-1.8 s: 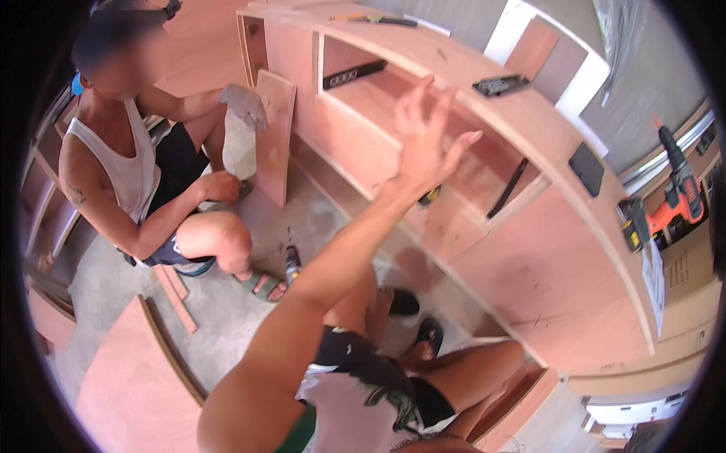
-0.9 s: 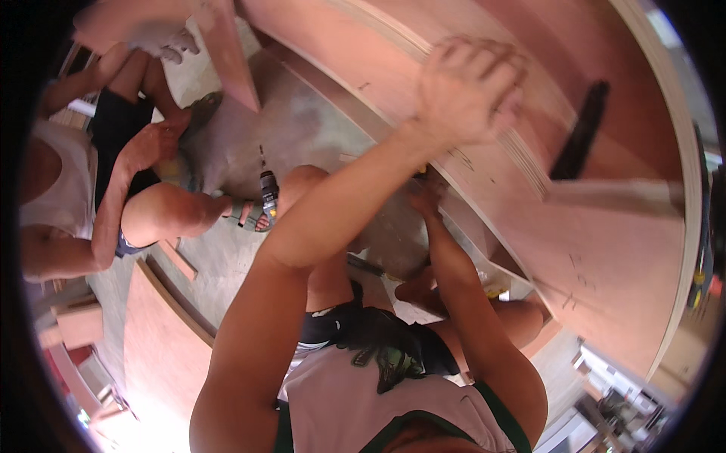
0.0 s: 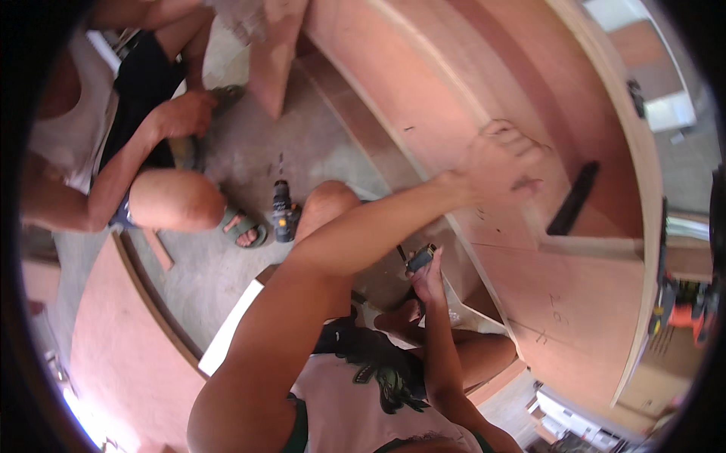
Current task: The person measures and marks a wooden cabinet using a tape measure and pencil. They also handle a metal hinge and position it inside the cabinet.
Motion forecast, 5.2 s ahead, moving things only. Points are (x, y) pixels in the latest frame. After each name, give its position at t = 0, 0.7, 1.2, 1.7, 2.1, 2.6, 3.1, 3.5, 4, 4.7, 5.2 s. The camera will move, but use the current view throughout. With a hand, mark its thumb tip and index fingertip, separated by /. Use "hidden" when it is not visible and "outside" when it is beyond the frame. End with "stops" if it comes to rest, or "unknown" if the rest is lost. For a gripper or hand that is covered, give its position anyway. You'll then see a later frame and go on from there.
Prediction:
yellow and black tape measure: (421, 259) (466, 293) (443, 306) (518, 389) (490, 383) (453, 371) (435, 350) (483, 369) (462, 379) (460, 378) (475, 399)
left hand: (542, 179)/(549, 155) (476, 281)/(452, 268) (442, 266)/(444, 254) (330, 49)/(337, 47) (383, 65)/(394, 67) (434, 69)/(444, 76) (468, 81)/(476, 87) (422, 53)/(432, 55) (437, 59)/(445, 65) (451, 61)/(459, 66) (446, 57)/(454, 62)
right hand: (437, 250)/(420, 246) (447, 278)/(476, 282) (440, 298)/(451, 293) (495, 382)/(505, 369) (480, 367)/(487, 358) (459, 353)/(463, 343) (442, 343)/(444, 326) (470, 361)/(481, 347) (465, 366)/(465, 356) (451, 364)/(461, 352) (475, 382)/(473, 375)

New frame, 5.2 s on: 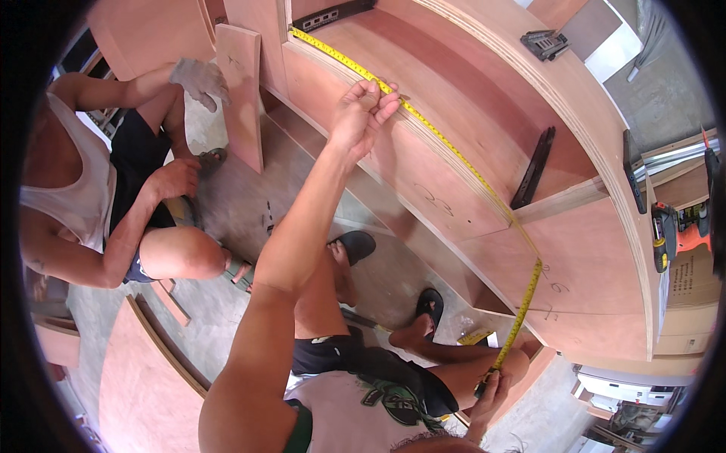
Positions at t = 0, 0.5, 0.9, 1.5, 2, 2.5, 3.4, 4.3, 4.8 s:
yellow and black tape measure: (485, 386) (451, 387) (442, 384) (437, 392) (439, 399) (429, 396) (400, 377) (408, 393) (411, 393)
left hand: (374, 83)/(382, 85) (385, 70)/(393, 70) (385, 69)/(393, 69) (380, 68)/(385, 65) (378, 72)/(381, 68) (374, 71)/(379, 67) (375, 70)/(381, 68) stops
right hand: (495, 376)/(493, 370) (462, 380)/(463, 373) (456, 375)/(456, 367) (444, 380)/(441, 372) (454, 383)/(473, 358) (441, 381)/(474, 353) (418, 359)/(463, 331) (420, 377)/(454, 345) (425, 374)/(453, 344)

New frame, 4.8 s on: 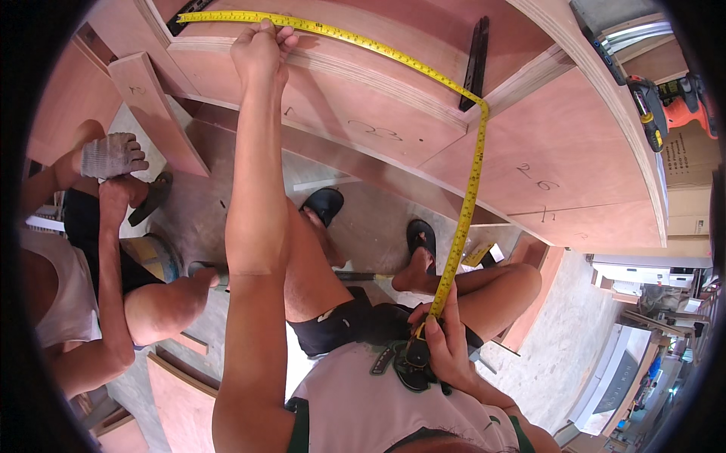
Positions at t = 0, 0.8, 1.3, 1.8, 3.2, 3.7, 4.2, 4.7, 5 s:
yellow and black tape measure: (419, 349) (416, 351) (419, 352) (421, 349) (428, 335) (424, 338) (421, 342) stops
right hand: (430, 320)/(449, 277) (420, 325)/(444, 277) (424, 325)/(448, 278) (431, 318)/(448, 275) (437, 305)/(451, 265) (428, 313)/(449, 271) (422, 318)/(446, 273) stops

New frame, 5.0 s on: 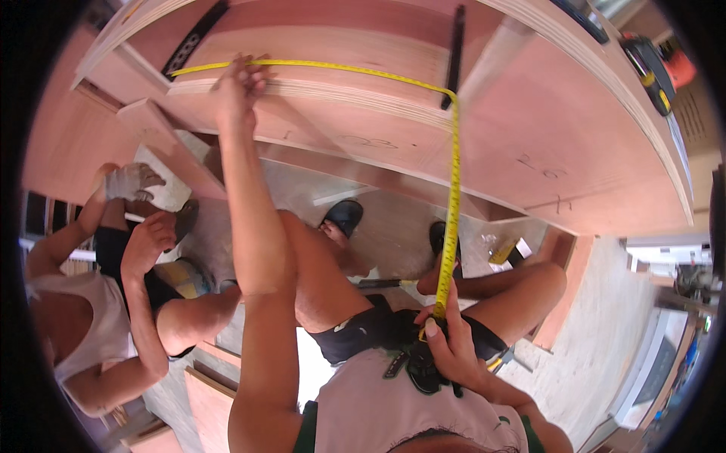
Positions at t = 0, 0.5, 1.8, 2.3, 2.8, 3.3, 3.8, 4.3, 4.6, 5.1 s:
yellow and black tape measure: (423, 351) (423, 350) (473, 324) (531, 316) (537, 271) (538, 228) (484, 173) (506, 187) (515, 210) (508, 233)
plywood cabinet door marked 26: (538, 136) (538, 136) (538, 136) (535, 132) (559, 204) (450, 223) (449, 207) (453, 229) (463, 232) (463, 221)
plywood cabinet door: (601, 206) (601, 206) (601, 206) (601, 206) (601, 206) (601, 206) (601, 206) (601, 206) (618, 212) (623, 222)
left hand: (242, 57)/(254, 58) (249, 53)/(261, 56) (458, 266)/(458, 260) (546, 193)/(540, 206) (506, 273)/(493, 288) (390, 296)/(389, 302) (377, 308)/(378, 298) (377, 294)/(386, 279) (373, 282)/(372, 284) (374, 299)/(374, 300)
right hand: (430, 326)/(453, 279) (441, 321)/(457, 278) (467, 305)/(457, 307) (550, 290)/(534, 291) (568, 210)/(559, 201) (561, 205)/(553, 207) (487, 152)/(491, 145) (522, 169)/(531, 169) (537, 196)/(548, 193) (531, 213)/(541, 211)

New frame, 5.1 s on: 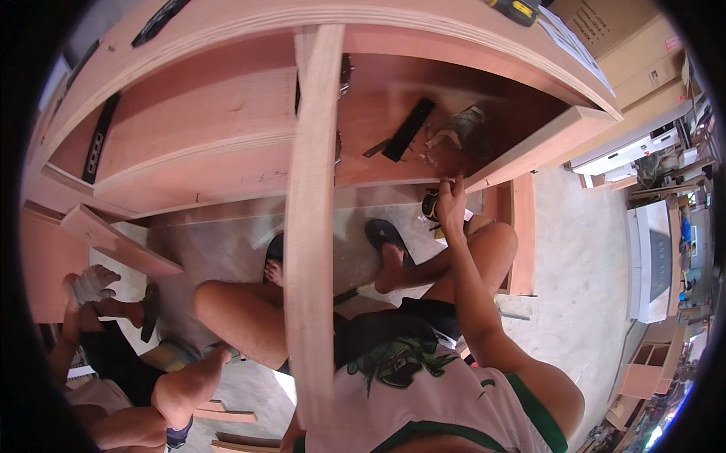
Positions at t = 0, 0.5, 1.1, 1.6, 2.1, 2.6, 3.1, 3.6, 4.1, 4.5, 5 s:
yellow and black tape measure: (431, 205) (402, 229) (399, 181) (408, 136) stops
black metal drawer slide: (408, 129) (404, 128) (388, 121) (389, 178) (427, 196) (435, 188) (459, 208) (510, 228) (503, 211) (485, 232) (520, 234)
thin black inner slide rail: hidden hidden hidden hidden hidden hidden hidden (419, 288) (421, 273) (405, 282) (409, 264)
left hand: (324, 315)/(328, 315) (392, 159)/(378, 151) (393, 145)/(379, 146) (390, 214)/(389, 210) (407, 241)/(404, 246) (419, 245)/(417, 234) (419, 265)/(419, 254) (402, 296)/(405, 290) (421, 266)/(426, 261) (411, 285)/(408, 275) (438, 265)/(440, 253)
right hand: (445, 178)/(457, 171) (407, 198)/(406, 195) (408, 154)/(407, 151) (402, 130)/(393, 129) (448, 173)/(434, 171) (449, 173)/(434, 170) (497, 198)/(470, 176) (557, 202)/(536, 193) (556, 198)/(530, 184) (522, 205)/(507, 198) (569, 220)/(554, 206)

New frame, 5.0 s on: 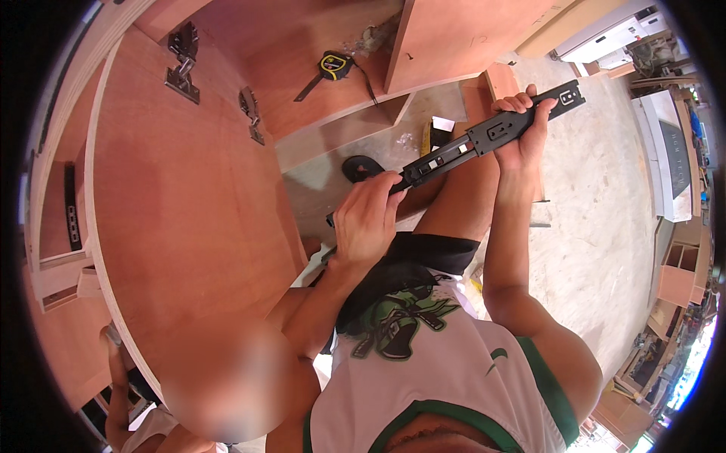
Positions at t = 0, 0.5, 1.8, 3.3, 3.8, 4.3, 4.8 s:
black metal drawer slide: (497, 133) (502, 134) (321, 132) hidden hidden hidden hidden
thin black inner slide rail: (363, 202) (362, 195) (325, 385) (91, 277) (89, 268) (78, 236) (78, 249)
left hand: (399, 193)/(395, 179) (396, 187)/(397, 174) (317, 411)/(300, 380) (92, 278)/(88, 275) (89, 265)/(88, 269) (76, 226)/(69, 249) (84, 258)/(84, 281)
right hand: (557, 105)/(532, 90) (571, 114)/(542, 95) (302, 77)/(303, 96) (330, 91)/(332, 77) (335, 96)/(336, 80) (330, 104)/(330, 87) (292, 110)/(289, 93)

